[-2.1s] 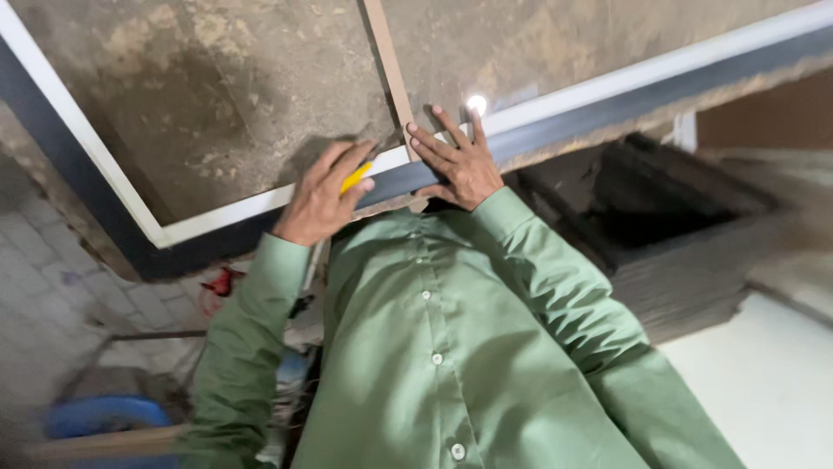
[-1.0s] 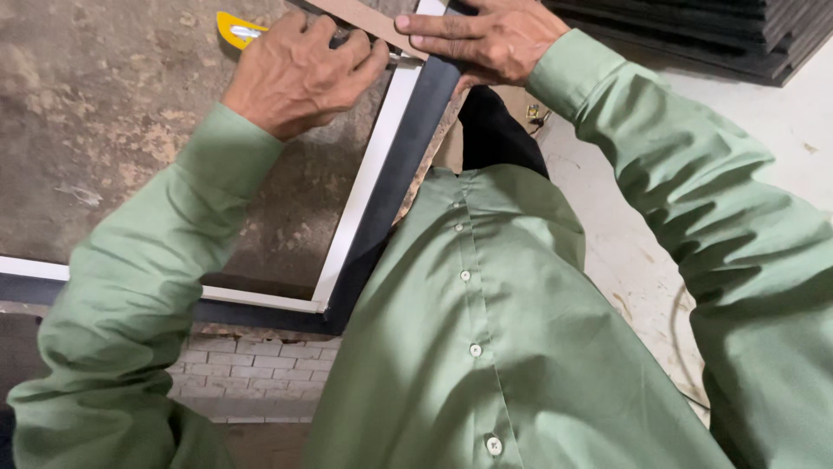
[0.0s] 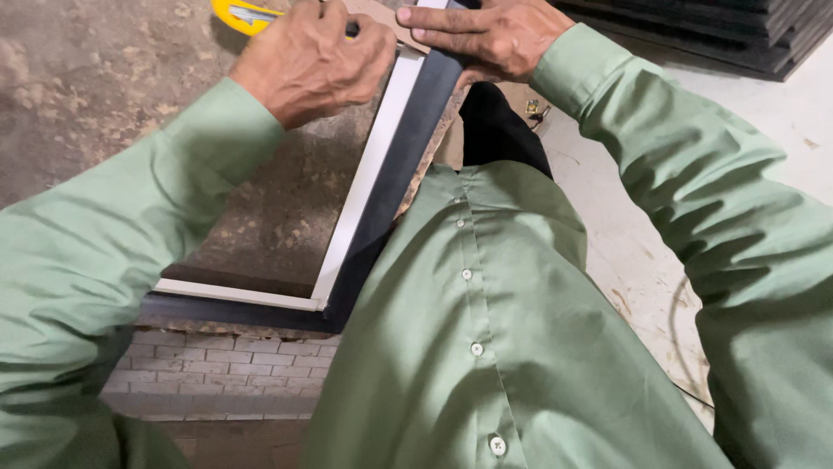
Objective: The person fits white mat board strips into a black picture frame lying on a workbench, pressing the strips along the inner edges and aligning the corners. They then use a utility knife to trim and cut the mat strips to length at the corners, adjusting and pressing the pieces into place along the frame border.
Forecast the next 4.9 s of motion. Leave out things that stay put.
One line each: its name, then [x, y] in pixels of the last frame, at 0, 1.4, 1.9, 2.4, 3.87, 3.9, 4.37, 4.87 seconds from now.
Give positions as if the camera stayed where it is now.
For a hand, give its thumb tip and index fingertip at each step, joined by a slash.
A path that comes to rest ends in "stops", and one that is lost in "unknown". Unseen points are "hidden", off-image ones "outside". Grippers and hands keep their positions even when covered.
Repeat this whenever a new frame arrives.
yellow utility knife: [264, 21] [197, 15] [264, 33] [282, 40] [241, 17] [241, 19] [237, 23] [175, 32]
left hand: [357, 47]/[343, 35] [322, 38]/[324, 14] [358, 54]/[366, 35] [368, 56]/[345, 44] [340, 41]/[320, 47] [341, 42]/[319, 47] [338, 43]/[319, 46] [323, 63]/[326, 49]

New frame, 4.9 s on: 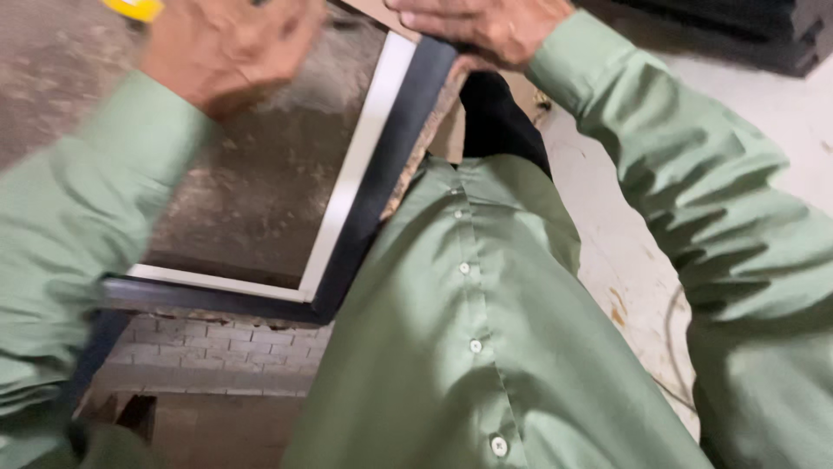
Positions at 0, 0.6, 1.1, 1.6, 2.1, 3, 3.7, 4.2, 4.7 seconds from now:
yellow utility knife: [141, 8] [232, 8] [244, 14] [233, 10] [144, 4] [236, 80] [231, 112] [257, 21] [282, 22]
white mat board strip: hidden hidden hidden hidden hidden [403, 45] outside [424, 9] [428, 2]
left hand: [305, 44]/[308, 29] [345, 37]/[330, 32] [346, 35]/[327, 38] [341, 35]/[318, 33] [285, 13]/[274, 9] [341, 79]/[346, 53] [317, 77]/[345, 48] [365, 50]/[373, 32] [380, 46]/[380, 28]

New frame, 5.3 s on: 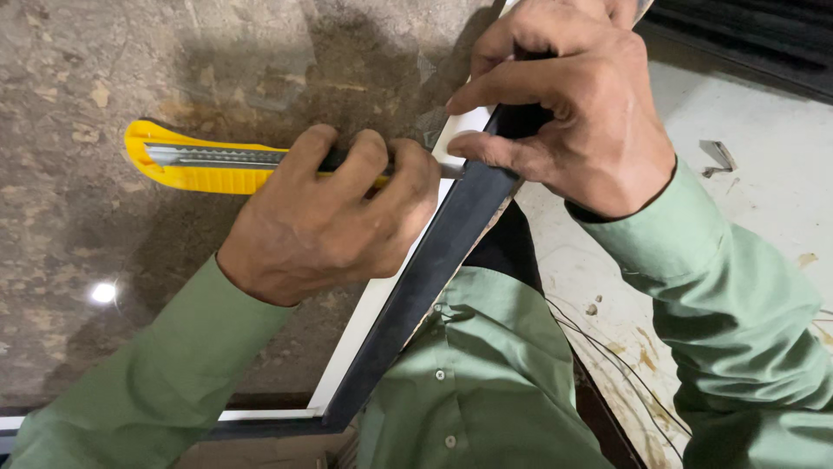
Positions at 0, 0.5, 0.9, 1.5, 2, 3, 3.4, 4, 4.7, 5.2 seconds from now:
yellow utility knife: [271, 163] [272, 147] [271, 143] [269, 150] [270, 143] [269, 153] [269, 152] [257, 146] [193, 139] [264, 152]
left hand: [400, 179]/[399, 153] [404, 168]/[398, 148] [408, 160]/[403, 147] [409, 173]/[402, 150] [401, 165]/[402, 147] [405, 162]/[374, 159] [418, 178]/[379, 158] [393, 167]/[376, 153] [377, 149]/[367, 141] [417, 158]/[392, 167]

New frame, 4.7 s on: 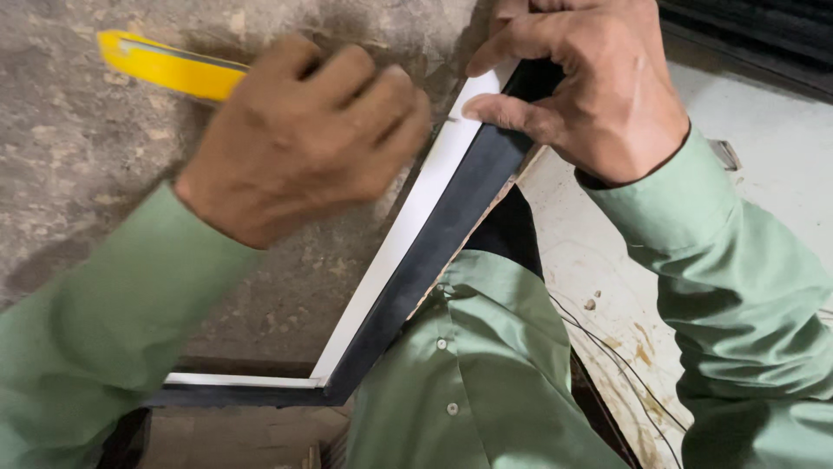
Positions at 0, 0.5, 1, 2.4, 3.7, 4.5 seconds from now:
yellow utility knife: [224, 78] [291, 99] [294, 112] [206, 386] [449, 382] [365, 385]
white mat board strip: [479, 87] [482, 84] [485, 81] outside hidden hidden
left hand: [397, 101]/[388, 93] [434, 113]/[409, 121] [424, 126]/[422, 114] [326, 250]/[302, 230] [455, 223]/[437, 198] [419, 242]/[366, 238]
right hand: [474, 118]/[483, 66] [474, 118]/[486, 67] [474, 119]/[486, 65] [434, 144]/[430, 92] [593, 32]/outside [468, 44]/[462, 36]

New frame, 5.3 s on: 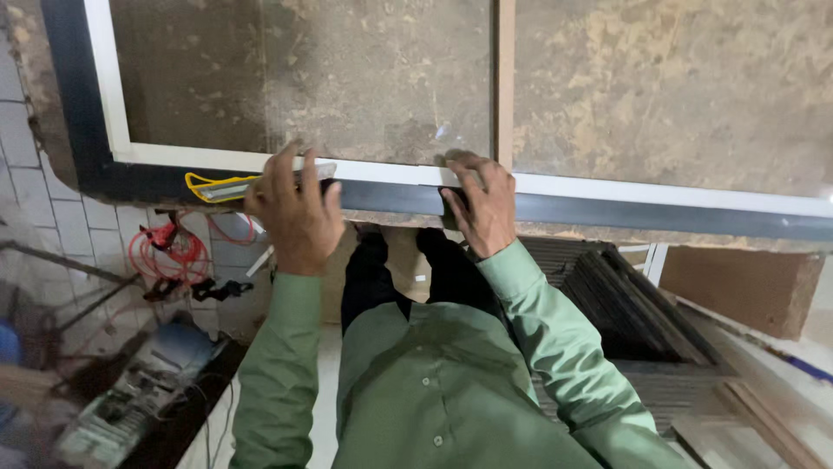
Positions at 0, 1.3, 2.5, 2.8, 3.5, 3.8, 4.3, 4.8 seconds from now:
yellow utility knife: [245, 186] outside outside stops
white mat board strip: [254, 162] [254, 162] [261, 159] [265, 159] [266, 154] stops
white mat board strip: [644, 193] [666, 198] [627, 209] [625, 208] [630, 201] [623, 186] [616, 174] [618, 172]
left hand: [335, 193]/[313, 160] [402, 7]/outside [379, 176]/[375, 184] stops
right hand: [447, 192]/[453, 162] [443, 195]/[459, 171] [473, 201]/[473, 201] [472, 202]/[473, 202] [456, 188]/[477, 178] [462, 169]/[464, 156] [416, 175]/[457, 142] [451, 164]/[460, 135]

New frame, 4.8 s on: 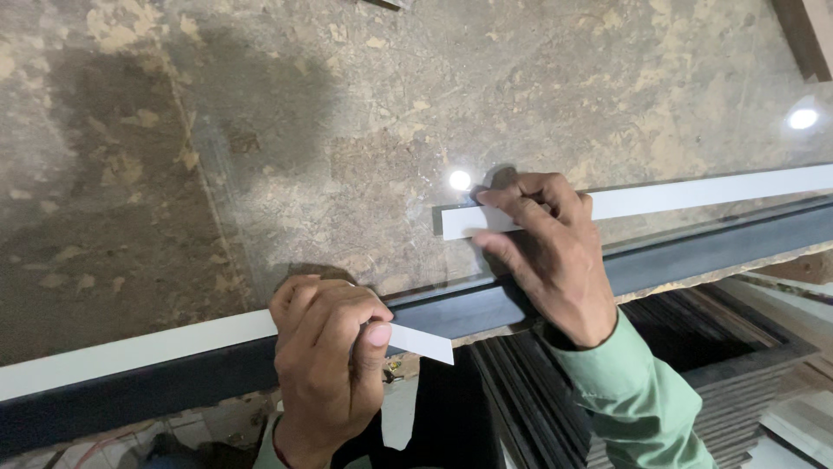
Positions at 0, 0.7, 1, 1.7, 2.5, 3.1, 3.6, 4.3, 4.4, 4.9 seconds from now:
white mat board strip: [176, 341] [192, 339] [190, 340] [259, 329] [268, 372] outside stops
white mat board strip: [716, 190] [747, 200] [747, 201] outside outside outside [810, 191] [796, 187] [789, 183] [778, 188]
left hand: [380, 312]/[380, 317] [394, 309]/[386, 306] [395, 307]/[385, 305] [418, 294]/[405, 268] [455, 267]/[442, 247] [609, 298]/[593, 259] [633, 220]/[622, 179] [467, 243]/[457, 210] [467, 257]/[464, 217] [461, 256]/[461, 210]
right hand: [483, 240]/[488, 197] [527, 262]/[533, 225] [540, 238]/[537, 217] [618, 262]/[596, 202] [663, 294]/[708, 259] [627, 247]/[663, 204] [643, 223]/[658, 194] [538, 247]/[541, 203] [533, 250]/[536, 205] [530, 251]/[533, 206]

